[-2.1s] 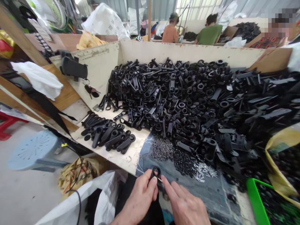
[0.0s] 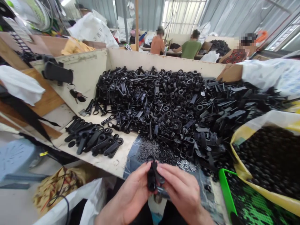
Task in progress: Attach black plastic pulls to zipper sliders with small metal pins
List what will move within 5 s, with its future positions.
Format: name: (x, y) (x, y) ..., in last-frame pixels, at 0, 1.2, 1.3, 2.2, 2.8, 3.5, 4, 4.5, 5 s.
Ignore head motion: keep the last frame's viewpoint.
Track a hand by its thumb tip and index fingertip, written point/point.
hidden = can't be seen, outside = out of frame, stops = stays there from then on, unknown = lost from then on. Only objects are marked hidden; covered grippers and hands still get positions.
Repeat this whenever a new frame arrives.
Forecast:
black plastic pull with ring end: (152, 176) (145, 170) (146, 170) (147, 190) hidden hidden (138, 168) (142, 173) (145, 184)
small metal pin: hidden hidden hidden hidden (155, 128) (144, 182) (162, 124) hidden hidden
left hand: (152, 162)/(158, 163) (149, 165)/(153, 161) (150, 167)/(155, 162) (154, 197)/(159, 189) (96, 138)/(98, 132) (143, 178)/(151, 192) (143, 162)/(146, 153) (147, 173)/(151, 165) (150, 186)/(155, 178)
right hand: (168, 172)/(157, 168) (156, 186)/(151, 176) (156, 186)/(150, 176) (139, 185)/(138, 181) (152, 132)/(152, 136) (144, 198)/(142, 199) (162, 128)/(163, 128) (152, 170)/(144, 167) (156, 178)/(147, 175)

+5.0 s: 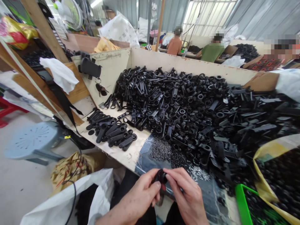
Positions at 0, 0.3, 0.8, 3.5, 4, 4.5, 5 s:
black plastic pull with ring end: (159, 181) (158, 182) (159, 194) hidden (150, 163) (144, 168) (143, 170)
left hand: (164, 183)/(168, 177) (162, 184)/(165, 174) (160, 195)/(167, 190) unknown
right hand: (170, 176)/(162, 172) (171, 179)/(161, 171) (163, 190)/(161, 175) unknown

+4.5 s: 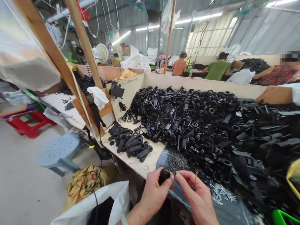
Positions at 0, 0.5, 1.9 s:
black plastic pull with ring end: (164, 178) (164, 178) (185, 197)
left hand: (172, 175)/(173, 181) (177, 175)/(176, 184) (196, 209)/(194, 195)
right hand: (177, 175)/(176, 175) (180, 177)/(178, 179) (195, 193)/(192, 191)

